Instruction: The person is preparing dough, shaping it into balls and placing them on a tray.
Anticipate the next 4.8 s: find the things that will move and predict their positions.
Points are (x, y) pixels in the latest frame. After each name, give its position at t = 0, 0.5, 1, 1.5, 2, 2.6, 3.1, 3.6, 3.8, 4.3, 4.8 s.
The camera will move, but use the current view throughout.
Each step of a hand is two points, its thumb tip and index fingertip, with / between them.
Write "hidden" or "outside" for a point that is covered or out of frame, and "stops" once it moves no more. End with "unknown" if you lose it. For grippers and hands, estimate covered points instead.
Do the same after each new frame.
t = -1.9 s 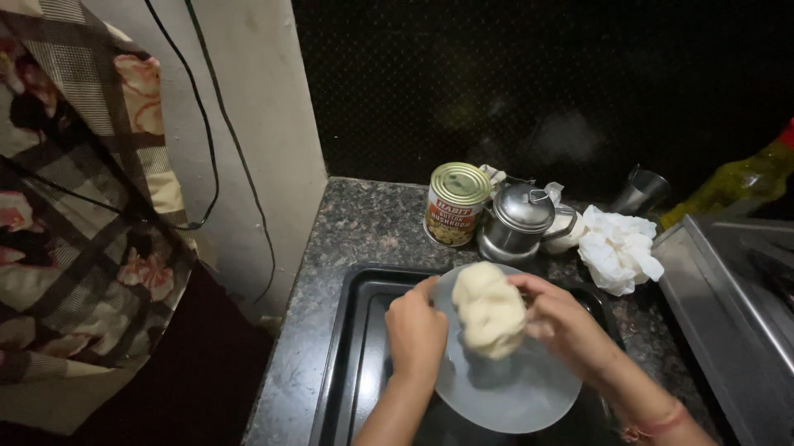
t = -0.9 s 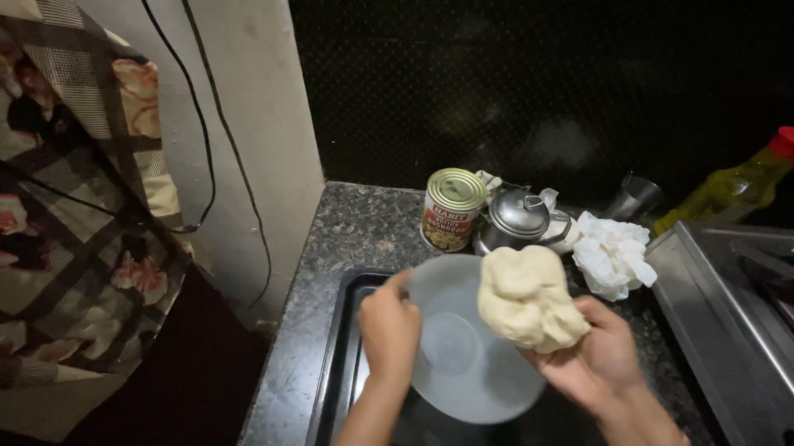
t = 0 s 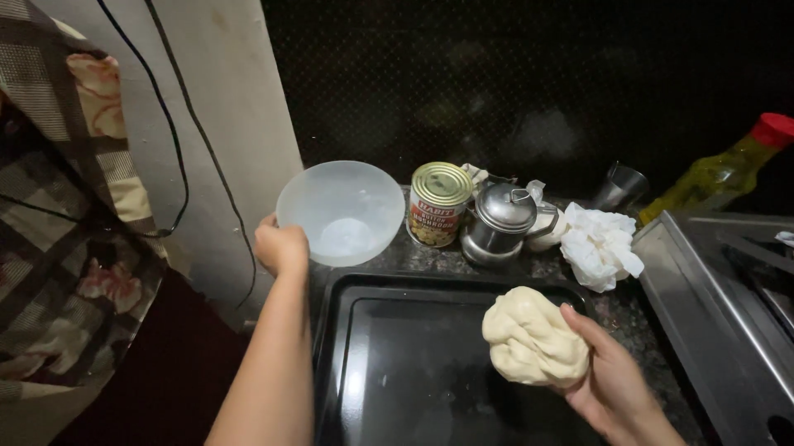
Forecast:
large lump of pale dough: (535, 338) (475, 349) (509, 363) (544, 370) (536, 354) (515, 341) (508, 322) (484, 315) (474, 348) (495, 379) (469, 388)
left hand: (284, 229)/(275, 214) (416, 310)/(483, 313) (455, 299)/(483, 275) (486, 315)/(517, 294) (509, 315)/(496, 297) (497, 305)/(474, 282) (505, 305)/(480, 304) (504, 311)/(499, 328) (434, 283)/(483, 299) (479, 282)/(550, 342) (491, 348)/(502, 393)
right hand: (570, 309)/(526, 312) (485, 397)/(468, 353) (554, 302)/(489, 294) (590, 291)/(525, 274) (577, 300)/(506, 290) (554, 317)/(482, 300) (553, 306)/(470, 318) (523, 321)/(468, 320) (521, 351)/(473, 343) (516, 328)/(507, 275) (521, 387)/(484, 317)

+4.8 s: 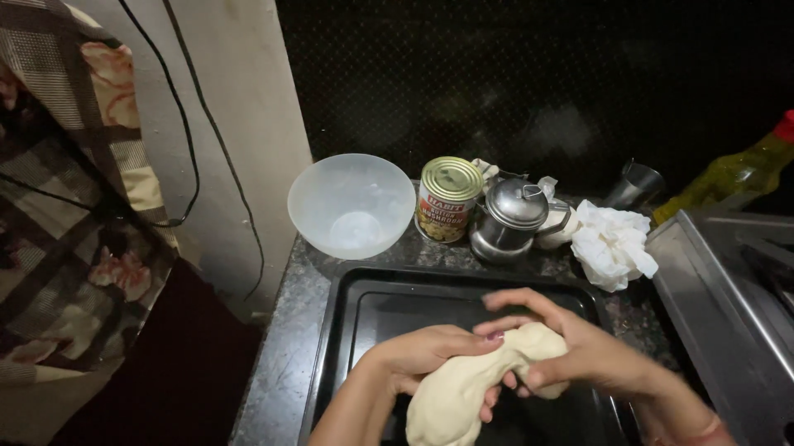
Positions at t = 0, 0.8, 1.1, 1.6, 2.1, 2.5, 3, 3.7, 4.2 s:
large lump of pale dough: (471, 379) (467, 383) (458, 390) (352, 330) (414, 337) (488, 341) (490, 369) (472, 325) (395, 257)
smaller piece of pale dough: hidden hidden hidden (584, 332) (505, 356) (505, 356) (505, 356) (505, 356) (481, 345)
left hand: (494, 340)/(504, 385) (503, 348)/(495, 407) (508, 345)/(508, 384) (311, 258)/(391, 280) (387, 280)/(443, 294) (464, 304)/(485, 288) (455, 292)/(513, 287) (392, 272)/(462, 258) (368, 173)/(364, 169)
right hand: (524, 379)/(488, 309) (528, 384)/(496, 303) (498, 375)/(502, 359) (638, 314)/(573, 294) (509, 317)/(498, 299) (514, 313)/(478, 303) (508, 384)/(496, 316) (502, 361)/(491, 297) (465, 372)/(469, 313)

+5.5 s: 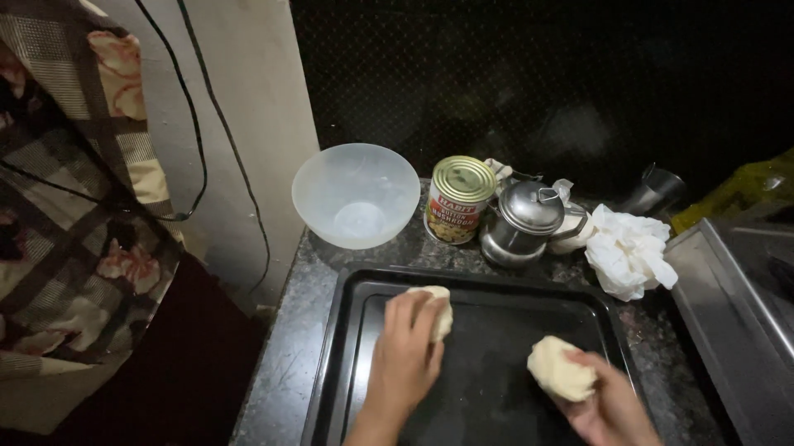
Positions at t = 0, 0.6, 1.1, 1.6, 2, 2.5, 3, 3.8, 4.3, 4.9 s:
large lump of pale dough: (434, 312) (452, 346) stops
smaller piece of pale dough: (562, 368) (559, 337) (558, 368) (557, 416) (589, 430) outside (592, 444) (461, 444) (505, 437) (513, 410)
left hand: (439, 341)/(440, 300) (487, 315)/(496, 300) (461, 298)/(529, 286) (517, 333)/(535, 293) (513, 310)/(543, 287) (525, 325)/(564, 299) (483, 316)/(522, 278) (441, 322)/(501, 307) (441, 287)/(567, 290) (512, 380)/(504, 355)
right hand: (573, 353)/(551, 347) (633, 319)/(569, 297) (496, 377)/(488, 343) (592, 418)/(528, 301) (629, 430)/(578, 291) (711, 400)/(610, 252) (577, 321)/(535, 284) (479, 377)/(486, 329) (589, 426)/(552, 282) (509, 395)/(499, 360)

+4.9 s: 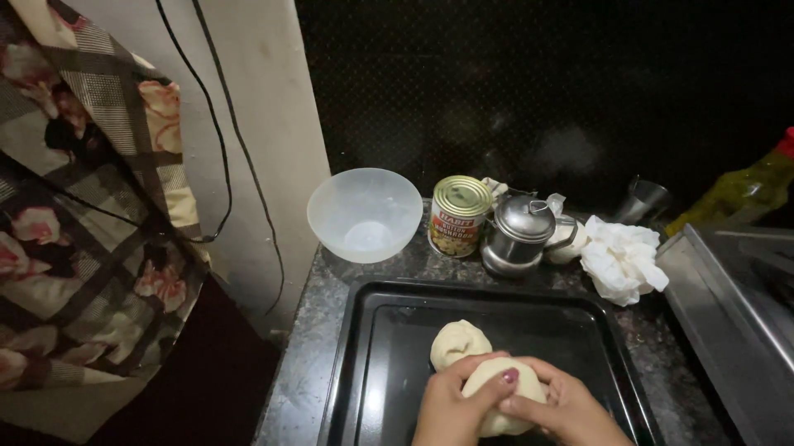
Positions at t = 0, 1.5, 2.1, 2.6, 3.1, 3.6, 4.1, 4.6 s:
smaller piece of pale dough: (504, 395) (500, 422) (486, 381) (463, 417) (466, 417) (457, 408) (452, 405) (487, 429)
left hand: (508, 378)/(502, 358) (482, 369)/(521, 359) (453, 336)/(496, 319) (416, 332)/(466, 311) (435, 352)/(475, 334) (423, 325)/(474, 296) (398, 316)/(475, 301) (422, 354)/(451, 360)
right hand: (508, 396)/(499, 365) (483, 382)/(492, 319) (511, 378)/(499, 317) (475, 421)/(475, 374) (466, 424)/(460, 395) outside/(456, 359) (493, 416)/(501, 324) (502, 440)/(498, 412)

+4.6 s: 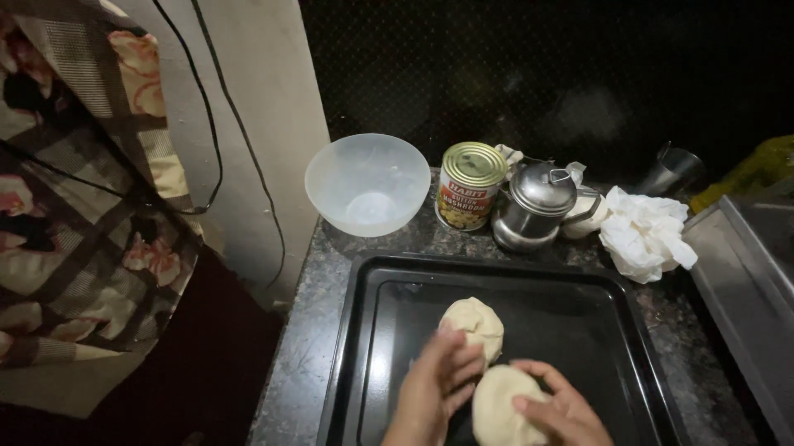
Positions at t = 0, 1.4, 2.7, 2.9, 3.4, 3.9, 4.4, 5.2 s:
large lump of pale dough: (471, 330) (471, 330) (471, 330) (481, 330) (461, 327) (493, 332) (473, 337) (488, 402)
smaller piece of pale dough: (507, 406) (506, 388) (543, 320) (534, 333) (532, 325) stops
left hand: (441, 331)/(469, 336) (504, 398)/(491, 367) (477, 375)/(458, 293) (491, 383)/(497, 294) (469, 329)/(458, 308) (449, 314)/(436, 282) (440, 296)/(490, 313) (487, 398)/(513, 394)
right hand: (520, 416)/(515, 387) (518, 371)/(501, 357) (559, 339)/(549, 316) (549, 343)/(541, 323) (538, 364)/(536, 325) (496, 361)/(495, 318) (544, 330)/(526, 268) (505, 424)/(464, 369)

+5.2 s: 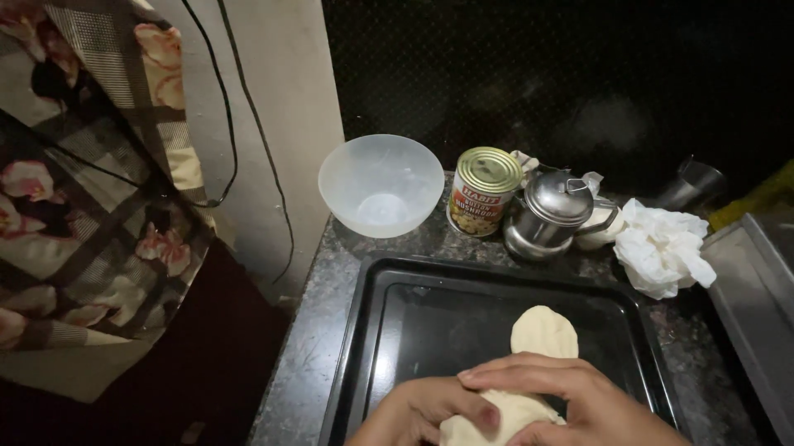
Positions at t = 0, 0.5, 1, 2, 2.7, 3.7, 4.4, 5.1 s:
large lump of pale dough: (499, 419) (491, 415) (436, 338) (376, 179) (367, 201) stops
smaller piece of pale dough: (543, 337) (543, 337) (543, 337) (533, 346) (518, 340) (526, 347) (531, 351) (522, 332)
left hand: (494, 413)/(520, 409) (517, 412)/(530, 419) (446, 325)/(446, 290) (372, 180)/(363, 149) (476, 294)/(525, 290) (497, 294)/(538, 292) (509, 288)/(544, 304) (481, 284)/(519, 279)
right hand: (514, 442)/(474, 383) (543, 419)/(524, 389) (624, 316)/(590, 299) (521, 362)/(547, 326) (556, 314)/(518, 305) (515, 341)/(538, 292) (523, 345)/(535, 294) (525, 337)/(545, 290)

